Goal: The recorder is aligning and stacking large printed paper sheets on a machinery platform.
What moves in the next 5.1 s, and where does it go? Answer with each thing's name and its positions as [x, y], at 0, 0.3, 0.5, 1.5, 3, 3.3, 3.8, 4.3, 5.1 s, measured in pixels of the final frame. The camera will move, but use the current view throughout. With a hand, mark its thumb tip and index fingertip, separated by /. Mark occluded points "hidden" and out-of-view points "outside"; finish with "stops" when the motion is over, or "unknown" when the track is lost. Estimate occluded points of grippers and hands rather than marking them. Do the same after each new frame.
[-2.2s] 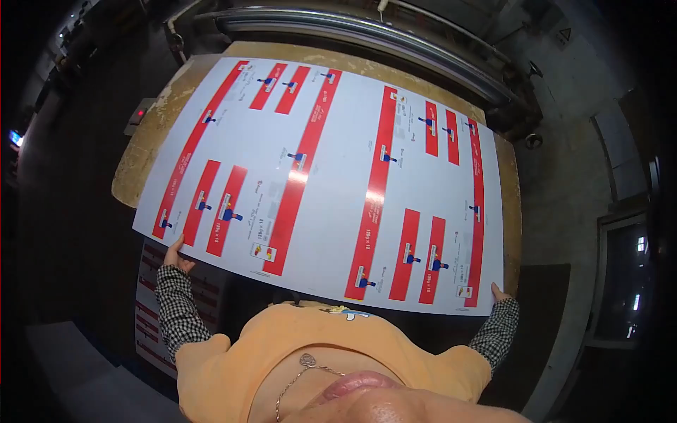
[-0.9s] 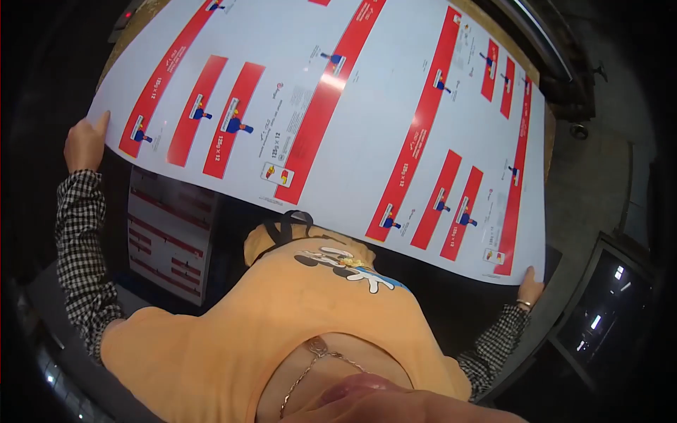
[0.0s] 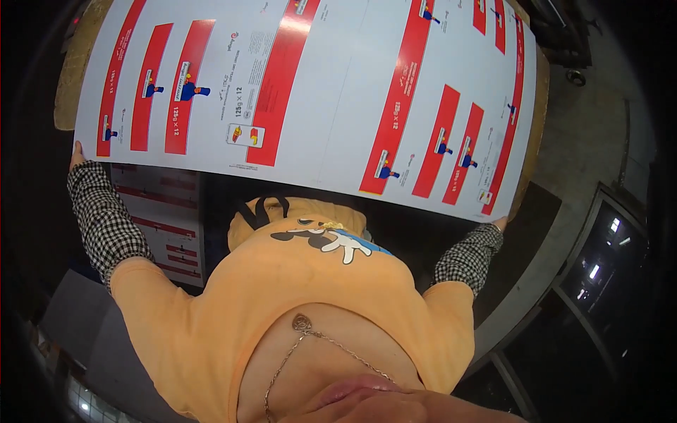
stack of red-and-white printed sheets: [344, 63] [327, 56] [332, 36] [338, 37] [345, 35] [334, 35] [344, 32] [335, 36] [343, 65]
red-and-white printed sheet: hidden hidden hidden hidden hidden hidden hidden [338, 38] [368, 47]
left hand: [77, 138]/[84, 146] [112, 149]/[123, 164] [262, 166]/[275, 160] [280, 150]/[289, 139] [279, 144]/[285, 132] [272, 144]/[280, 132] [287, 135]/[296, 125] [300, 144]/[304, 137] [282, 136]/[293, 125]
right hand: [506, 211]/[497, 208] [504, 203]/[489, 213] [498, 208]/[487, 208] [503, 197]/[489, 201] [502, 198]/[488, 201] [499, 187]/[483, 191] [471, 147]/[471, 147] [325, 155]/[328, 112] [331, 155]/[330, 134]

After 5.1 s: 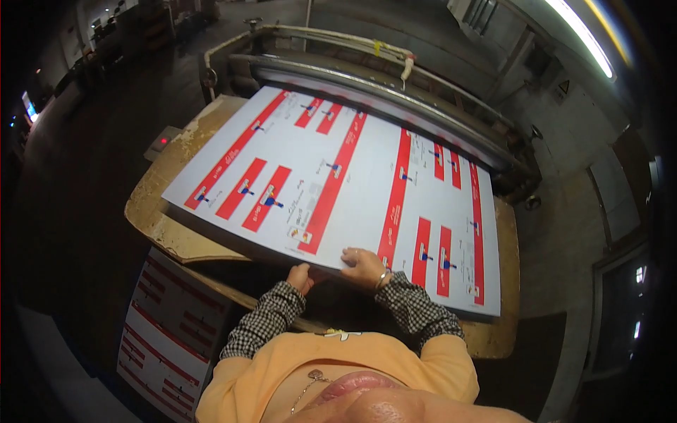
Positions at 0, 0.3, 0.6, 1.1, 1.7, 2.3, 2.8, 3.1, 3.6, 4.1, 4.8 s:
stack of red-and-white printed sheets: [354, 217] [341, 242] [354, 197] [336, 269] [349, 221] [332, 266] [337, 247] [356, 209] [337, 282] [340, 221] [329, 279]
red-and-white printed sheet: [365, 185] [373, 153] [379, 125] [379, 125] hidden hidden hidden hidden hidden hidden hidden
red-and-white printed sheet: hidden hidden [360, 185] [361, 176] [376, 143] [376, 143] hidden hidden hidden hidden hidden
red-and-white printed sheet: hidden hidden hidden hidden hidden [363, 177] [375, 161] [381, 132] hidden hidden hidden
red-and-white printed sheet: hidden hidden hidden hidden hidden hidden hidden [360, 193] [366, 186] [370, 155] hidden
right hand: [344, 269]/[345, 257] [353, 228]/[359, 219] [341, 284]/[339, 248] [359, 260]/[353, 248] [340, 263]/[343, 237] [358, 257]/[353, 247] [352, 241]/[356, 227] [343, 280]/[338, 251] [350, 272]/[345, 261] [338, 268]/[341, 242] [350, 273]/[344, 262]

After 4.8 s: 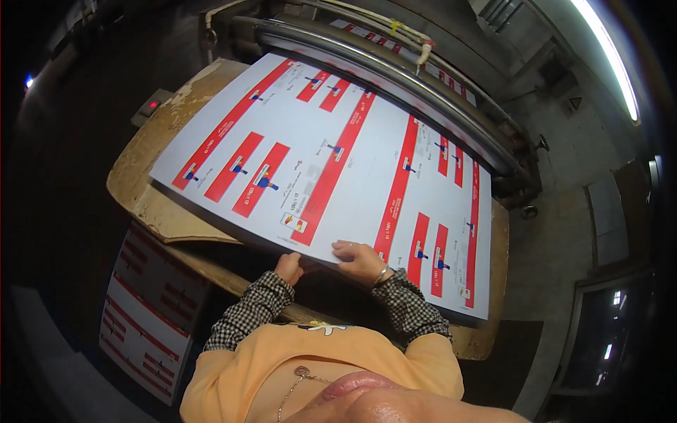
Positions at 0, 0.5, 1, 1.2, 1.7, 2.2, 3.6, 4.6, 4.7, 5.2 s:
stack of red-and-white printed sheets: [317, 264] [357, 202] [318, 260] [319, 265] [361, 187] [316, 260] [322, 245] [303, 261] [320, 254] [318, 260]
red-and-white printed sheet: [365, 174] [381, 132] hidden hidden hidden hidden hidden hidden hidden hidden
red-and-white printed sheet: hidden [359, 188] [361, 170] [364, 174] [389, 121] hidden hidden hidden hidden hidden
red-and-white printed sheet: hidden hidden hidden hidden hidden hidden hidden [376, 176] [379, 161] [396, 121]
right hand: [341, 264]/[335, 250] [325, 266]/[330, 229] [344, 254]/[337, 240] [339, 258]/[334, 244] [328, 265]/[327, 234] [334, 258]/[329, 246] [339, 230]/[338, 218] [327, 258]/[324, 249] [330, 236]/[331, 226] [332, 263]/[326, 238]

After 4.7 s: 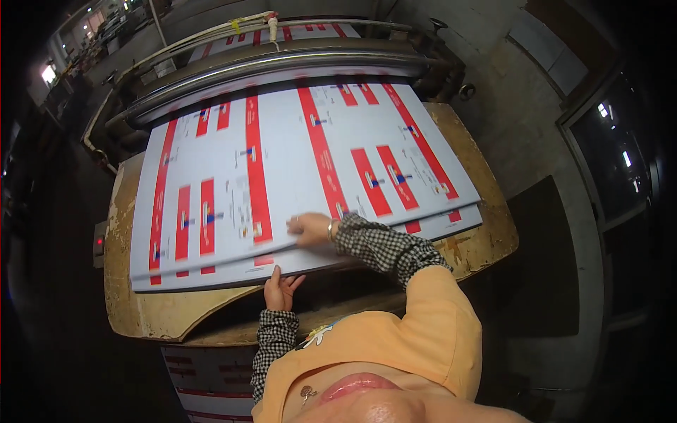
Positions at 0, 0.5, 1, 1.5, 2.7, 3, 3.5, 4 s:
stack of red-and-white printed sheets: [301, 262] [303, 268] [298, 271] [289, 193] [291, 192] [295, 267] [297, 245] [294, 261]
red-and-white printed sheet: [288, 150] [279, 105] hidden hidden hidden hidden hidden hidden
red-and-white printed sheet: hidden [292, 174] [282, 171] [277, 118] hidden hidden hidden hidden
red-and-white printed sheet: hidden hidden hidden [283, 183] [274, 107] hidden hidden hidden
red-and-white printed sheet: hidden hidden hidden hidden [280, 182] [273, 173] [280, 146] [268, 105]
left hand: [275, 267]/[285, 263] [290, 272]/[294, 264] [283, 270]/[290, 262] [289, 270]/[294, 263] [288, 270]/[292, 262] [283, 267]/[290, 257] [281, 263]/[291, 258] [284, 270]/[292, 261]
right hand: [298, 241]/[294, 232] [315, 263]/[296, 245] [313, 261]/[301, 251] [318, 271]/[293, 240] [313, 268]/[292, 243] [308, 247]/[295, 240] [296, 231]/[291, 215] [306, 250]/[294, 240]

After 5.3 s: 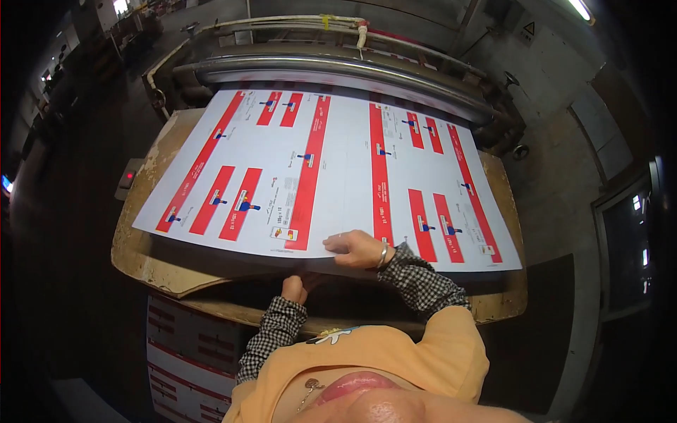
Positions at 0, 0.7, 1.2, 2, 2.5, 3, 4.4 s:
stack of red-and-white printed sheets: [317, 266] [336, 196] [316, 270] [326, 268] [323, 269] [334, 190] [335, 208]
red-and-white printed sheet: [344, 169] [345, 121] hidden hidden hidden hidden hidden
red-and-white printed sheet: hidden [336, 185] [337, 172] [346, 107] hidden hidden hidden
red-and-white printed sheet: hidden hidden hidden [338, 178] [338, 175] [348, 117] hidden
red-and-white printed sheet: hidden hidden hidden hidden hidden [336, 180] [346, 101]
right hand: [339, 256]/[329, 245] [333, 277]/[318, 244] [339, 263]/[329, 253] [341, 264]/[332, 249] [339, 263]/[331, 252] [335, 274]/[324, 243] [338, 264]/[334, 240]

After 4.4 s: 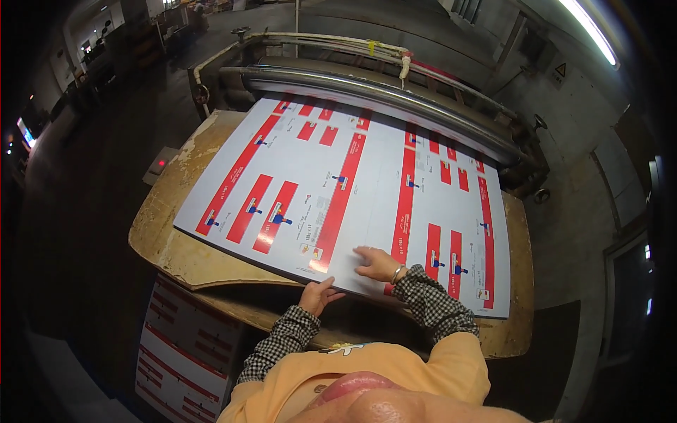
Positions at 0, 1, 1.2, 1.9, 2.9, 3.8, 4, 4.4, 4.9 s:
stack of red-and-white printed sheets: [362, 227] [343, 286] [345, 264] [333, 290] [339, 282] [380, 227] [346, 289] [342, 298] [372, 235]
red-and-white printed sheet: [370, 201] [367, 197] [383, 179] hidden hidden hidden hidden hidden hidden
red-and-white printed sheet: hidden hidden hidden hidden [367, 223] [401, 166] hidden hidden hidden
red-and-white printed sheet: hidden hidden hidden hidden hidden [382, 224] [381, 223] [385, 221] [397, 169]
left hand: [331, 279]/[337, 276] [320, 280]/[328, 279] [324, 278]/[329, 274] [324, 287]/[333, 283] [333, 286]/[341, 282] [337, 293]/[341, 286] [330, 290]/[337, 287] stops
right hand: [355, 282]/[354, 259] [357, 271]/[354, 264] [348, 264]/[352, 243] [357, 298]/[350, 285] [366, 285]/[359, 273] [356, 302]/[351, 273] [359, 290]/[352, 276] [351, 290]/[346, 277] [390, 285]/[397, 272]

